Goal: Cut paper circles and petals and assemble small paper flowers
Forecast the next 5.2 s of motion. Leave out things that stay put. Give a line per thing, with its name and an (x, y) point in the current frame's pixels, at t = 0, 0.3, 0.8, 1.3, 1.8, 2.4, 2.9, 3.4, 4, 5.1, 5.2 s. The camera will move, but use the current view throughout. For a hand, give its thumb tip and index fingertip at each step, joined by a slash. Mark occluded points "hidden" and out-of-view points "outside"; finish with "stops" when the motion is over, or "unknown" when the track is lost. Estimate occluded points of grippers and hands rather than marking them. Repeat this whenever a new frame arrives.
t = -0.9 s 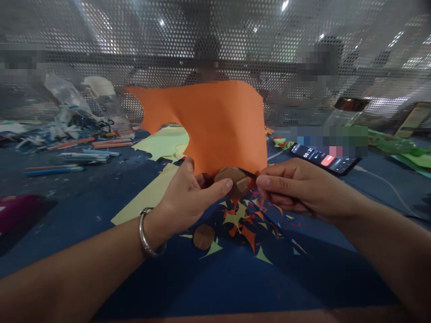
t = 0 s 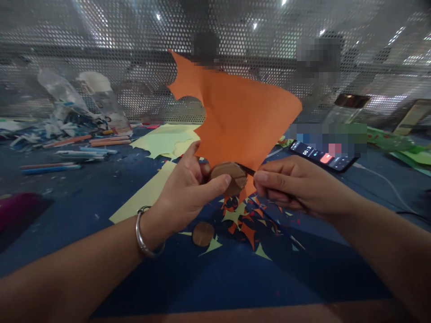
orange paper sheet with cut-out edges: (236, 115) (234, 123) (219, 113) (228, 109) (244, 109) (248, 139) (230, 142) (234, 146) (225, 147) (212, 148) (211, 151)
brown cardboard circle template: (230, 178) (231, 176) (227, 175) (225, 170) (231, 180) (231, 187) (233, 194) (234, 198) (229, 187) (227, 175) (230, 178)
black-handled scissors: (252, 172) (251, 172) (250, 171) (252, 169) (252, 174) (252, 180) (251, 186) (251, 191) (248, 181) (247, 172) (248, 174)
left hand: (238, 177)/(213, 140) (243, 176)/(237, 172) (238, 174)/(227, 173) (234, 170)/(217, 170) (244, 182)/(220, 151) (237, 189)/(226, 154) (236, 197)/(233, 161) (237, 205)/(240, 168) (242, 198)/(232, 160) (236, 179)/(234, 176) (239, 182)/(240, 179)
right hand: (250, 175)/(262, 196) (249, 174)/(260, 196) (250, 173)/(261, 196) (251, 172)/(263, 196) (249, 175)/(263, 198) (250, 186)/(271, 203) (250, 192)/(274, 207) (250, 197)/(271, 211) (234, 194)/(249, 196) (245, 178)/(249, 195) (245, 177)/(252, 196)

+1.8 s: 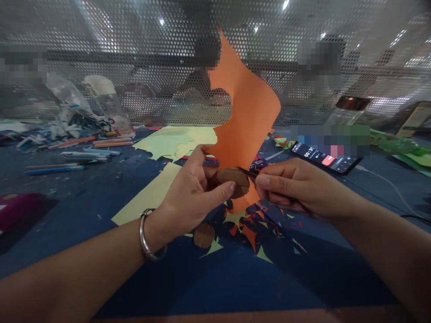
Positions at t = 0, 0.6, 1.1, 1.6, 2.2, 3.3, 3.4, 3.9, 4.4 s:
orange paper sheet with cut-out edges: (246, 112) (249, 142) (232, 144) (235, 148) (227, 150) (214, 150) (213, 153) (211, 156) (210, 158)
brown cardboard circle template: (233, 182) (233, 189) (234, 196) (235, 200) (230, 189) (228, 177) (231, 180) (234, 183) (230, 180)
black-handled scissors: (254, 176) (254, 182) (253, 188) (252, 193) (249, 183) (249, 174) stops
left hand: (245, 184)/(222, 153) (238, 191)/(228, 156) (237, 199)/(235, 163) (238, 208)/(241, 170) (243, 200)/(234, 162) (238, 181)/(236, 178) (241, 184)/(241, 181) (245, 188)/(244, 186) (243, 185)/(241, 184)
right hand: (251, 177)/(264, 200) (251, 188)/(273, 205) (252, 194)/(276, 209) (251, 199)/(273, 214) (236, 196)/(250, 198) (246, 180)/(250, 198) (247, 179)/(254, 198) (248, 181)/(255, 199) (248, 178)/(261, 196)

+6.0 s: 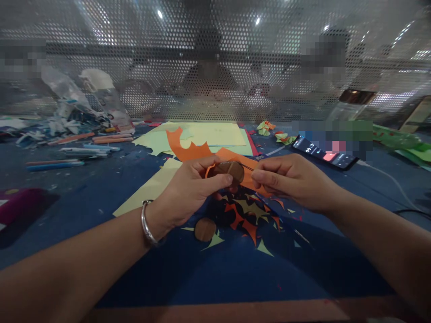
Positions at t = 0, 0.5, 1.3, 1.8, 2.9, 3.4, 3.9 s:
right hand: (249, 174)/(260, 192) (249, 174)/(262, 193) (248, 175)/(263, 193) (246, 175)/(266, 192) (245, 169)/(250, 181) (246, 174)/(256, 189) (245, 175)/(255, 190)

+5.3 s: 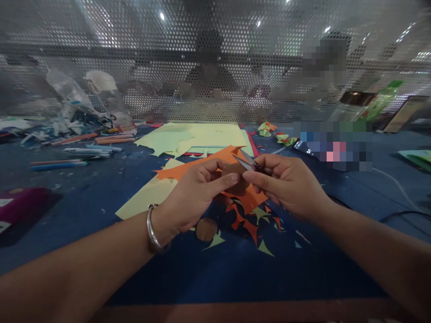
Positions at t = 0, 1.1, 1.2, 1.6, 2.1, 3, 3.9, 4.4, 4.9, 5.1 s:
brown cardboard circle template: (235, 178) (236, 177) (236, 177) (232, 172) (225, 160) (236, 177) (238, 177) (238, 180) stops
black-handled scissors: (254, 165) (256, 171) (256, 171) (256, 164) (252, 197) (260, 172) (261, 173) stops
left hand: (245, 174)/(240, 176) (246, 177)/(243, 183) (245, 178)/(243, 184) (240, 168)/(233, 169) (233, 155)/(222, 160) (242, 180)/(223, 172) (244, 180)/(225, 173) (246, 182)/(226, 177) stops
right hand: (241, 176)/(252, 181) (248, 176)/(258, 192) (249, 175)/(258, 192) (249, 171)/(261, 186) (246, 204)/(260, 209) (251, 179)/(264, 192) (253, 179)/(267, 195) stops

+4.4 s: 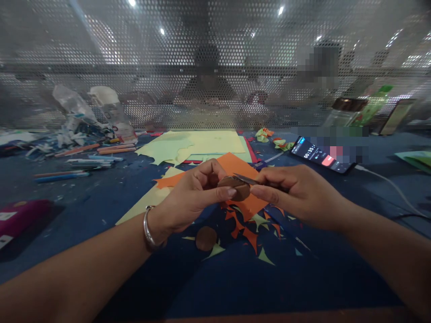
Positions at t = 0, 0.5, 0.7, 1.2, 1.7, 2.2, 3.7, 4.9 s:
brown cardboard circle template: (234, 188) (234, 189) (234, 189) (219, 173) (227, 185) (229, 185) (233, 190) (210, 213)
black-handled scissors: (257, 183) (257, 184) (257, 184) (256, 185) (247, 207) (246, 210) (257, 218) (257, 218)
left hand: (242, 190)/(223, 185) (242, 191)/(223, 187) (242, 190)/(222, 187) (230, 173)/(219, 163) (237, 184)/(232, 173) (244, 199)/(231, 172) (231, 195)/(229, 188) (202, 173)/(196, 174)
right hand: (248, 188)/(263, 202) (250, 190)/(265, 204) (248, 189)/(263, 203) (245, 189)/(261, 198) (247, 210)/(256, 210) (248, 213)/(257, 215) (246, 187)/(250, 194) (285, 172)/(294, 177)

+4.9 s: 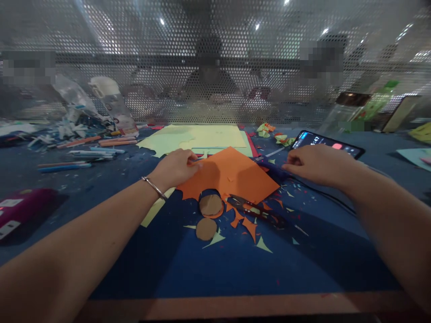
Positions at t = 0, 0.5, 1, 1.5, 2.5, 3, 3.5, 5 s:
orange paper sheet with cut-out edges: (226, 174) (225, 168) (201, 137) (187, 157) (187, 157) hidden hidden hidden
brown cardboard circle template: (210, 205) (210, 205) (210, 205) (212, 205) (198, 180) stops
pale yellow-green sheet with cut-out edges: (170, 140) (170, 140) (170, 140) (170, 140) (170, 140) (170, 140) (170, 140) (188, 129)
left hand: (203, 166)/(197, 166) (200, 165)/(193, 166) (174, 143)/(169, 138) (222, 209)/(214, 190) (181, 167)/(164, 146) unknown
right hand: (285, 165)/(293, 171) (275, 172)/(286, 174) (273, 171)/(286, 176) (259, 170)/(270, 174) (250, 211)/(259, 207) (252, 210)/(263, 205) (250, 213)/(260, 209) (254, 211)/(263, 212)

